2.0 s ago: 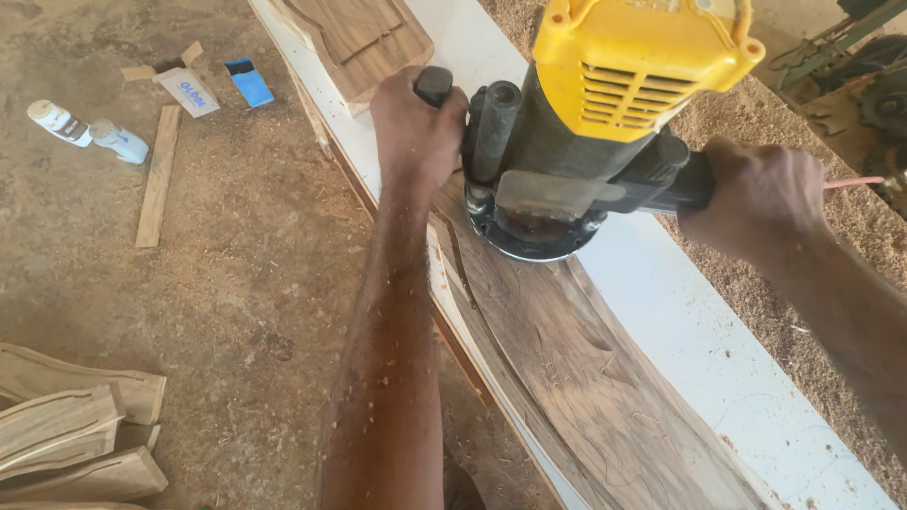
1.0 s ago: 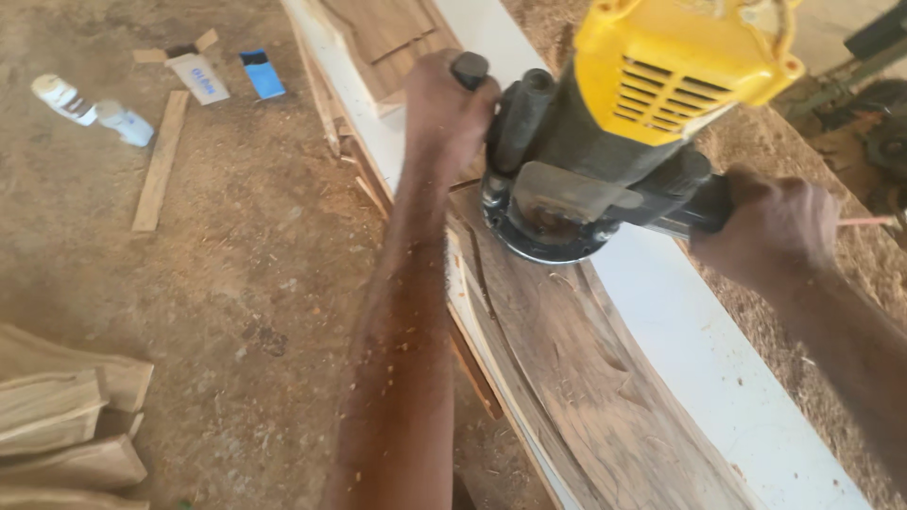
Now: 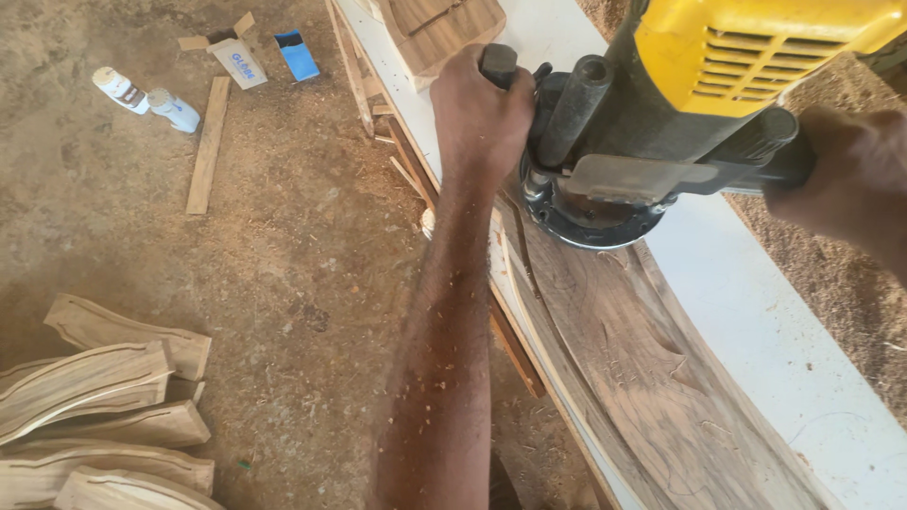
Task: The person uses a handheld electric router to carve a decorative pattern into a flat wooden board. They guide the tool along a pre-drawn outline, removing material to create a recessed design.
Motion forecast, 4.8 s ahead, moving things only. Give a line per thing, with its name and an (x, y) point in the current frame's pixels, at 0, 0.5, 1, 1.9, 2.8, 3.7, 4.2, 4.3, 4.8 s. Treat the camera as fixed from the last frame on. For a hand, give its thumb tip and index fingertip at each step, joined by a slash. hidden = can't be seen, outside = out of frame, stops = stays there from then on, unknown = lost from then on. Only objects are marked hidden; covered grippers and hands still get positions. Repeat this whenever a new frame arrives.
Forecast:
yellow and black electric router: (672, 111) (668, 120) (666, 126) (649, 127) (641, 97) (668, 110) (648, 73) (646, 75) (625, 51)
left hand: (516, 75)/(507, 67) (506, 86)/(495, 79) (498, 99)/(488, 103) (470, 109)/(466, 125) (482, 68)/(467, 62) (514, 37)/(498, 33) (505, 14)/(502, 27) (507, 13)/(504, 20) outside/(484, 12)
right hand: (777, 171)/(797, 160) (763, 170)/(772, 141) (753, 148)/(762, 123) (736, 121)/(746, 107) (756, 145)/(771, 144) (759, 207)/(788, 198) (767, 180)/(786, 179) (769, 180)/(780, 179) (753, 167)/(771, 163)

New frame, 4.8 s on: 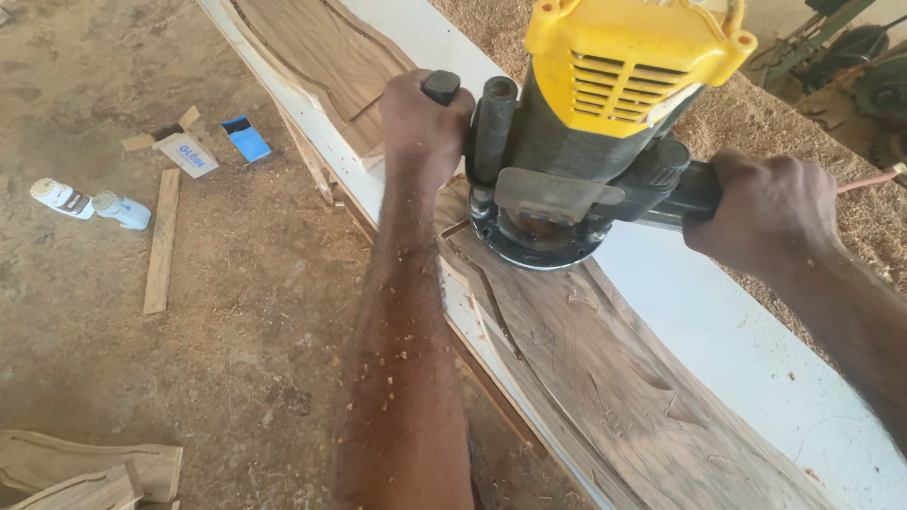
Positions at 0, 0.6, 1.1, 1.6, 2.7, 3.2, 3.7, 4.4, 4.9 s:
yellow and black electric router: (582, 125) (569, 120) (571, 127) (567, 133) (562, 142) (546, 154) (539, 164) (536, 172) (538, 174)
left hand: (461, 94)/(456, 111) (444, 88)/(441, 103) (435, 91)/(431, 95) (426, 97)/(423, 101) (407, 110)/(402, 119) (391, 126)/(380, 142) (378, 135)/(368, 149) (372, 141)/(363, 154) (368, 147)/(360, 162)
right hand: (710, 201)/(724, 196) (690, 190)/(704, 183) (701, 189)/(706, 179) (692, 188)/(707, 185) (682, 194)/(700, 189) (671, 192)/(687, 192) (667, 188)/(677, 188) (670, 184)/(679, 189) (678, 183)/(693, 200)

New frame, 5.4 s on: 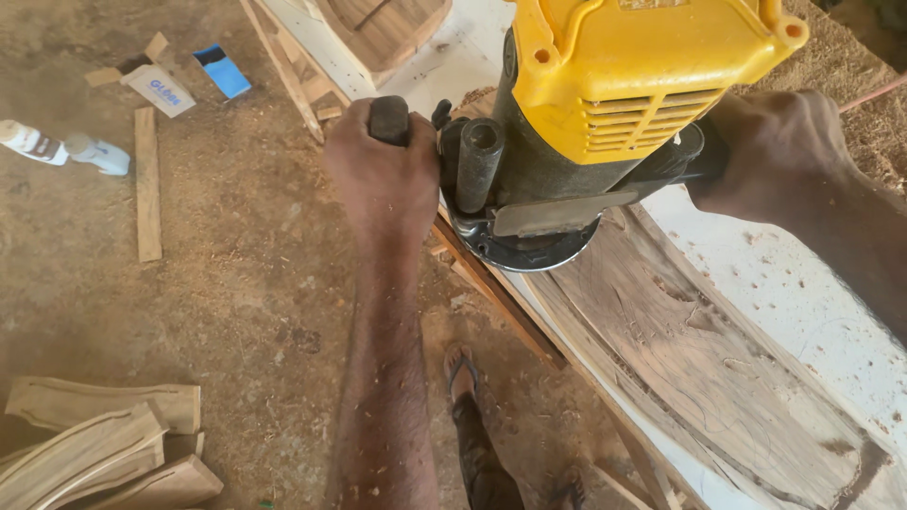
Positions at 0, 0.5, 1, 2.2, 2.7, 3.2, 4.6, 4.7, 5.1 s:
yellow and black electric router: (588, 133) (572, 123) (563, 135) (571, 154) (598, 158) (578, 134) (614, 142) (606, 135) (532, 80)
left hand: (413, 120)/(406, 128) (402, 119)/(394, 130) (388, 140)/(385, 155) (390, 150)/(384, 172) (417, 119)/(406, 138) (427, 73)/(407, 66) (445, 116)/(437, 125) (443, 113)/(432, 118) (392, 80)/(372, 66)
right hand: (703, 144)/(711, 136) (685, 124)/(684, 109) (677, 127)/(678, 117) (704, 143)/(717, 152) (728, 183)/(758, 182) (710, 195)/(744, 185) (727, 182)/(752, 171) (725, 177)/(745, 157) (669, 129)/(678, 109)

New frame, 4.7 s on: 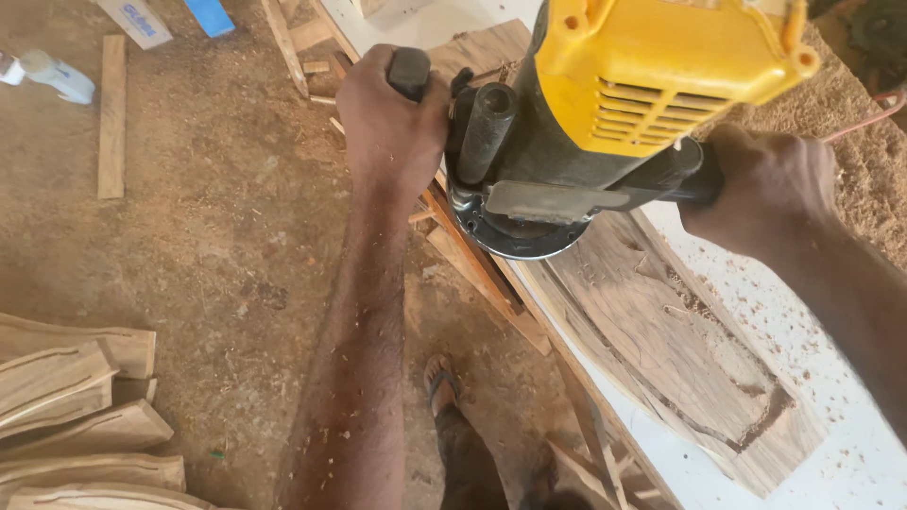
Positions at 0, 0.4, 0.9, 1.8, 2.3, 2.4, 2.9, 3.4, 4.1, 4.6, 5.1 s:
yellow and black electric router: (588, 125) (523, 62) (526, 80) (537, 60) (532, 80) (526, 71) (533, 86) (524, 88) (491, 102) (503, 104) (495, 82)
left hand: (432, 81)/(421, 85) (385, 43)/(366, 26) (390, 54)/(386, 65) (404, 47)/(397, 53) (393, 57)/(384, 75) (394, 54)/(386, 67) (405, 68)/(394, 81) (387, 67)/(381, 77) (370, 76)/(361, 92) (374, 88)/(365, 91) (371, 70)/(361, 65)
right hand: (693, 181)/(714, 164) (649, 129)/(659, 110) (646, 134)/(660, 124) (645, 128)/(653, 111) (644, 146)/(657, 132) (638, 143)/(650, 132) (650, 151)/(664, 141) (638, 145)/(656, 135) (620, 168)/(631, 148) (624, 156)/(640, 152) (621, 141)/(634, 130)

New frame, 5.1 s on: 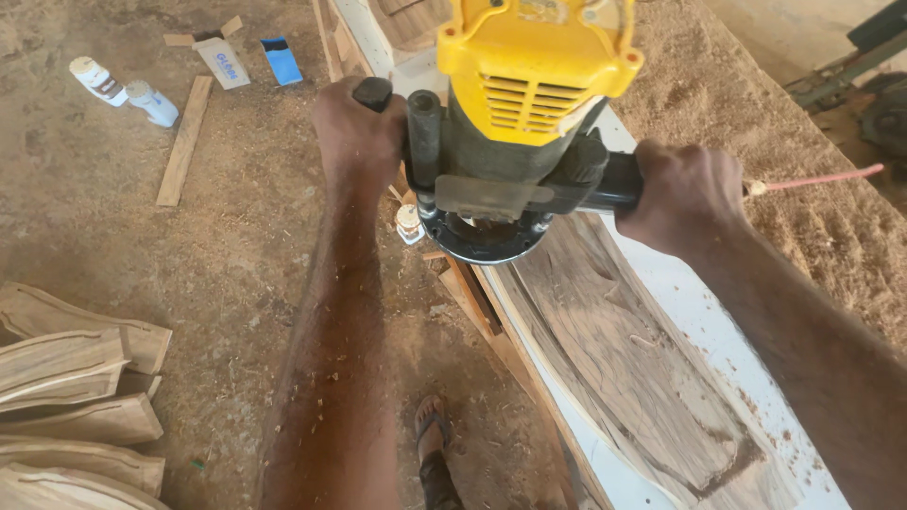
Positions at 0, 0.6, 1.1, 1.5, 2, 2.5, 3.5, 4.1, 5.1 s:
yellow and black electric router: (510, 127) (561, 121) (559, 109) (543, 96) (541, 81) (545, 98) (541, 100) (527, 116) (538, 102)
left hand: (399, 105)/(391, 100) (428, 96)/(420, 99) (427, 86)/(416, 84) (418, 75)/(417, 88) (419, 52)/(414, 69) (419, 76)/(413, 85) (413, 72)/(412, 89) (408, 90)/(401, 96) (413, 79)/(404, 83)
right hand: (631, 196)/(644, 187) (676, 186)/(683, 168) (673, 173)/(681, 153) (658, 166)/(672, 159) (650, 162)/(662, 147) (652, 176)/(660, 162) (648, 177)/(661, 165) (639, 187)/(651, 174) (640, 174)/(653, 158)

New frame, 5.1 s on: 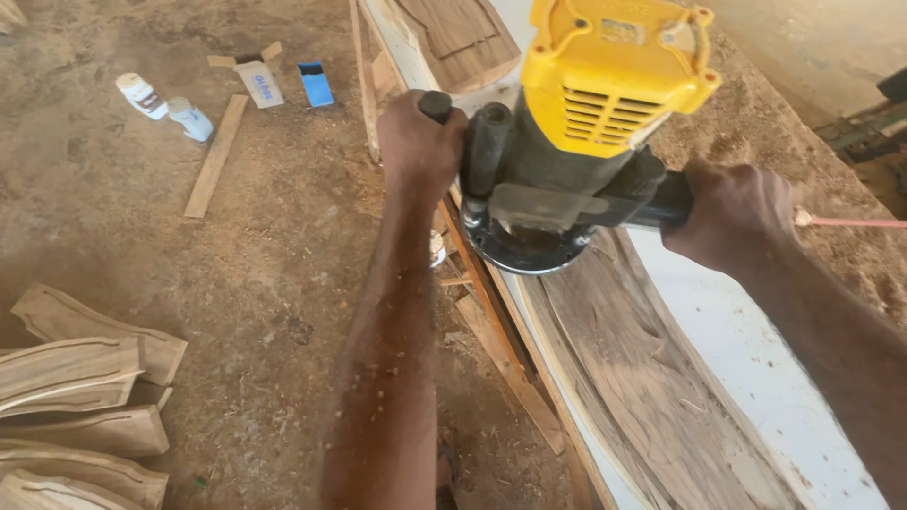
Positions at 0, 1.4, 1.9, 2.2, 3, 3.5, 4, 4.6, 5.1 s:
yellow and black electric router: (572, 142) (593, 137) (578, 171) (582, 200) (616, 116) (579, 92) (558, 106) (572, 129) (590, 151)
left hand: (452, 114)/(442, 117) (471, 110)/(470, 117) (449, 147)/(435, 142) (457, 170)/(447, 166) (483, 81)/(475, 93) (452, 70)/(444, 72) (435, 83)/(428, 101) (452, 98)/(441, 104) (466, 114)/(456, 117)
right hand: (671, 217)/(685, 202) (689, 218)/(706, 207) (684, 240)/(698, 234) (692, 262)/(705, 255) (717, 194)/(729, 179) (682, 173)/(691, 155) (662, 184)/(674, 167) (674, 199)/(689, 190) (689, 217)/(702, 210)

